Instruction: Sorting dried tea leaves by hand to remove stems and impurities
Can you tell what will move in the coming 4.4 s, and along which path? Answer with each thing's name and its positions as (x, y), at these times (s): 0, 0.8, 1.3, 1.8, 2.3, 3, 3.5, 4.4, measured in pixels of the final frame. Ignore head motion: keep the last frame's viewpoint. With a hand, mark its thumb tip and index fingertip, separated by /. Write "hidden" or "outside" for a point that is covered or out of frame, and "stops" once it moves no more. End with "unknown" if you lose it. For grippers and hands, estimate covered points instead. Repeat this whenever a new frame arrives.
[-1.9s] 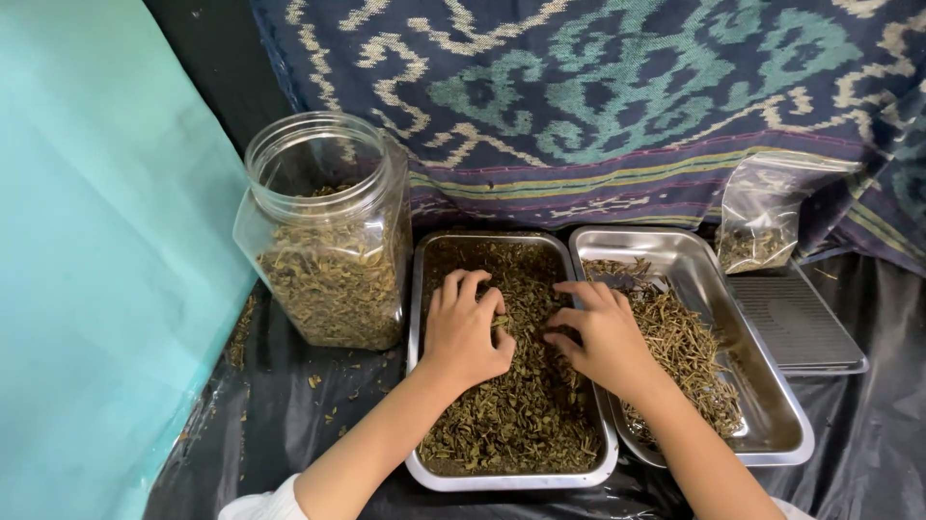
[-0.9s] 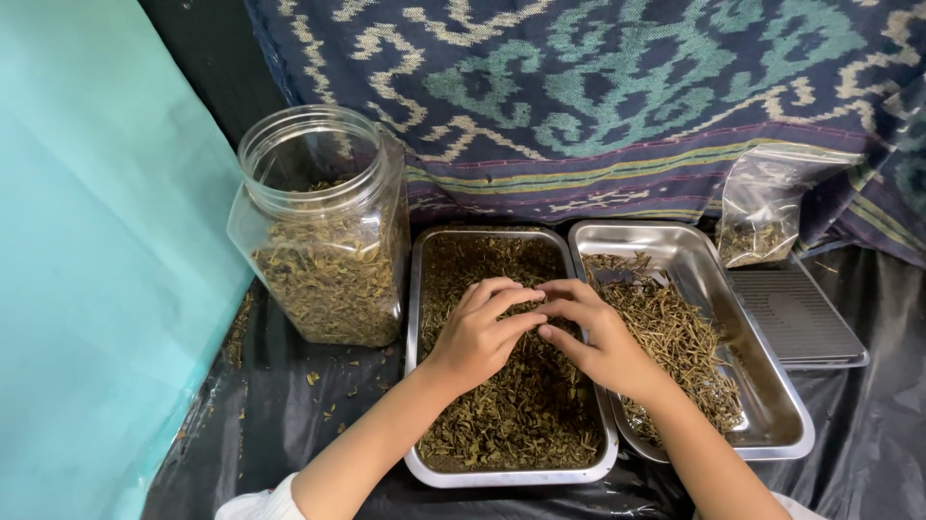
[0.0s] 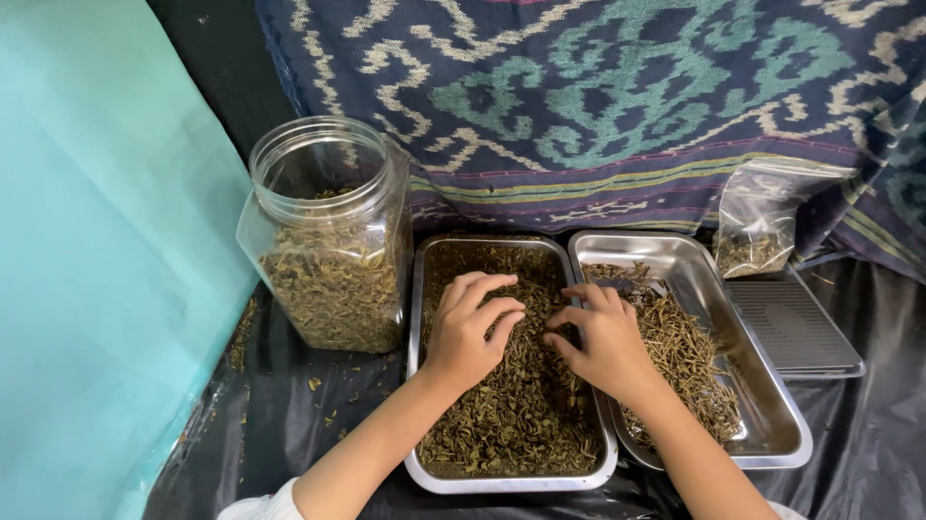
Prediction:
left hand: (519, 308)/(521, 309) (507, 302)/(510, 301) (514, 302)/(516, 303) (324, 168)/(324, 168) (475, 242)/(461, 230) (495, 344)/(490, 340) (487, 334)/(480, 337) (441, 211)/(428, 203)
right hand: (551, 339)/(554, 329) (547, 341)/(546, 328) (536, 352)/(539, 347) (572, 317)/(574, 307) (538, 356)/(521, 318) (587, 328)/(590, 321) (546, 346)/(545, 337) (521, 378)/(501, 345)

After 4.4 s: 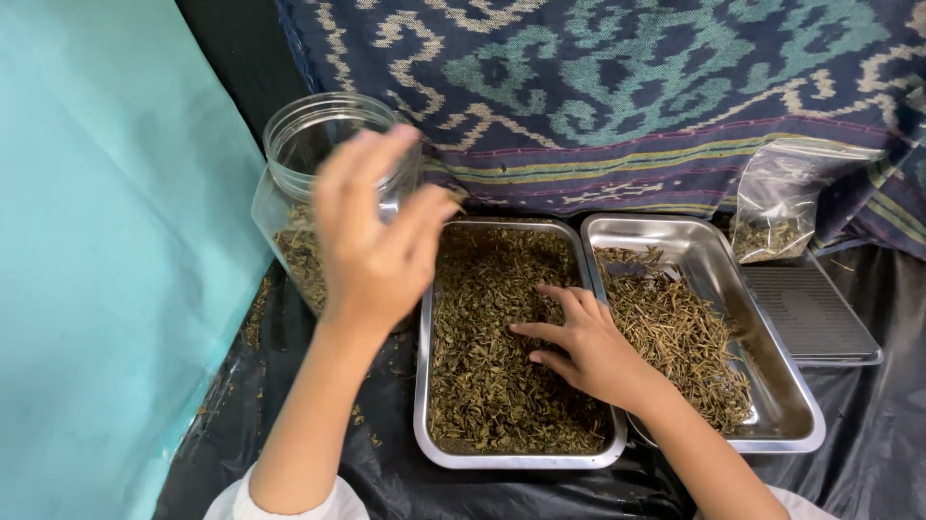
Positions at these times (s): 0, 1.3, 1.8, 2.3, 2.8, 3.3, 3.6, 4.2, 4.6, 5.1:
left hand: (455, 188)/(442, 179) (307, 161)/(296, 100) (459, 206)/(486, 159) (507, 343)/(505, 339) (535, 314)/(539, 315) (362, 150)/(367, 156) (340, 156)/(326, 146) (470, 349)/(474, 337) (480, 343)/(480, 333) (547, 322)/(550, 316)
right hand: (532, 360)/(512, 327) (595, 300)/(597, 288) (543, 341)/(536, 318) (541, 350)/(540, 331) (546, 331)/(536, 318) (542, 338)/(541, 318) (537, 355)/(537, 338) (551, 346)/(552, 335) (551, 339)/(550, 331) (542, 332)/(537, 323)

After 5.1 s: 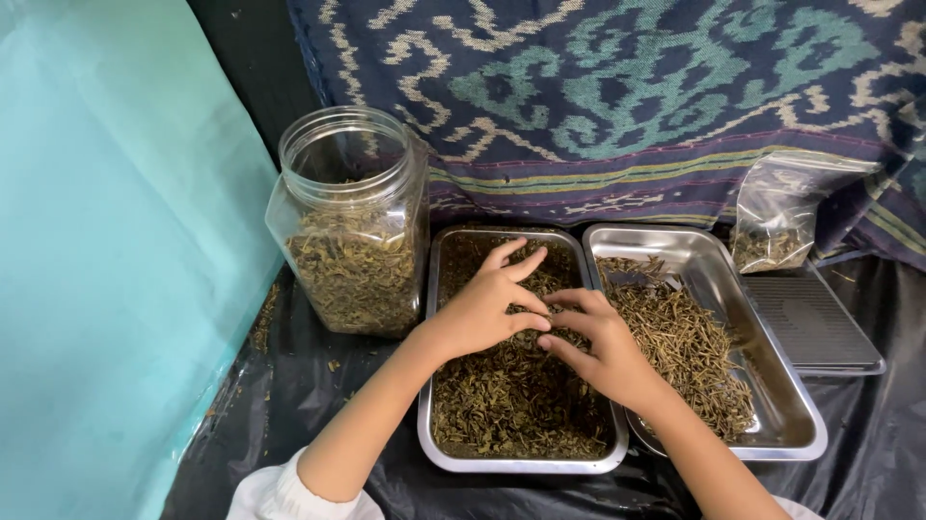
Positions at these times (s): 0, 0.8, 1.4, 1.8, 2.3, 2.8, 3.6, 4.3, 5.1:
curled dried tea leaf clump: hidden hidden hidden hidden hidden hidden hidden (537, 288) (569, 299)
left hand: (549, 327)/(551, 321) (519, 315)/(523, 316) (504, 341)/(500, 333) (503, 329)/(501, 320) (500, 327)/(506, 303) (502, 317)/(504, 307) (531, 308)/(527, 304) (541, 297)/(535, 292) (579, 308)/(575, 296)
right hand: (543, 336)/(539, 328) (557, 321)/(549, 329) (552, 341)/(555, 343) (628, 323)/(638, 321) (588, 320)/(605, 321) (580, 326)/(596, 324) (558, 319)/(558, 315) stops

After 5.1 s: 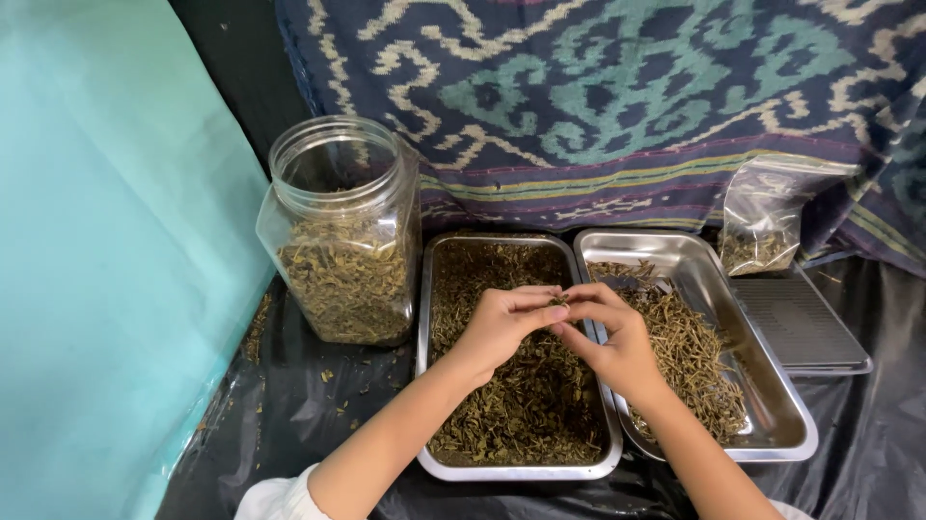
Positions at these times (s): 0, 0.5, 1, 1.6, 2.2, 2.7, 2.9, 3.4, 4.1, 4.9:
curled dried tea leaf clump: (560, 302) (495, 236) (326, 160) hidden hidden hidden hidden hidden hidden hidden
left hand: (569, 310)/(566, 299) (497, 241)/(493, 238) (334, 166)/(324, 170) (331, 170)/(324, 168) (328, 171)/(321, 169) (516, 259)/(505, 258) (542, 349)/(533, 339) (529, 355)/(529, 356) (541, 343)/(534, 343) (526, 336)/(528, 335)
right hand: (555, 325)/(553, 317) (607, 313)/(617, 309) (619, 319)/(637, 324) (564, 344)/(571, 326) (551, 353)/(557, 348) (557, 338)/(559, 339) (562, 333)/(564, 335) (614, 323)/(628, 332) (573, 334)/(568, 322) (644, 340)/(645, 329)

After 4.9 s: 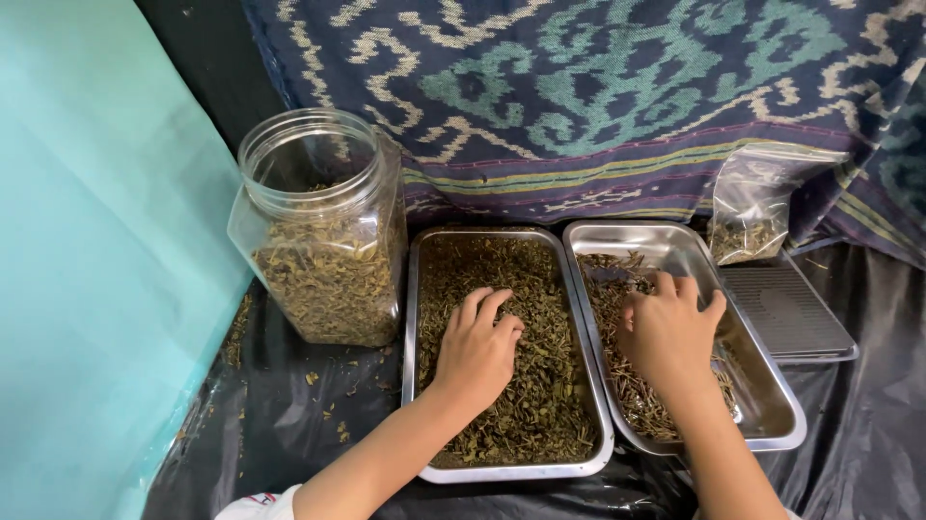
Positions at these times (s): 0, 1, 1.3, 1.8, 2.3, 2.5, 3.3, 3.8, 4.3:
right hand: (633, 333)/(634, 322) (547, 328)/(551, 321) (549, 320)/(557, 317) (588, 305)/(597, 303) (545, 331)/(543, 329) (546, 330)/(543, 330) (555, 330)/(557, 335) (553, 337)/(555, 335) (559, 333)/(565, 334)

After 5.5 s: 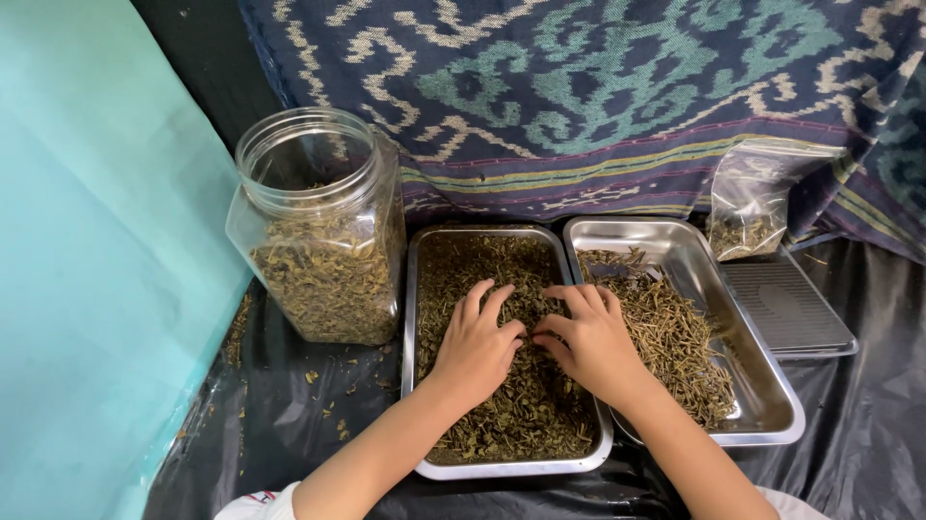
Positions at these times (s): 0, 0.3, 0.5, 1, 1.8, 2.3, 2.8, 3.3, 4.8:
left hand: (516, 341)/(517, 336) (521, 344)/(519, 340) (521, 345)/(518, 340) (519, 344)/(512, 340) (524, 341)/(517, 335) (517, 349)/(516, 340) (517, 325)/(512, 326) (508, 324)/(506, 323) (525, 327)/(522, 325)
right hand: (540, 337)/(545, 333) (540, 342)/(544, 339) (538, 343)/(543, 340) (534, 344)/(540, 343) (536, 334)/(537, 335) (621, 314)/(623, 309) (551, 315)/(549, 298) (540, 312)/(546, 307) (533, 320)/(531, 324)

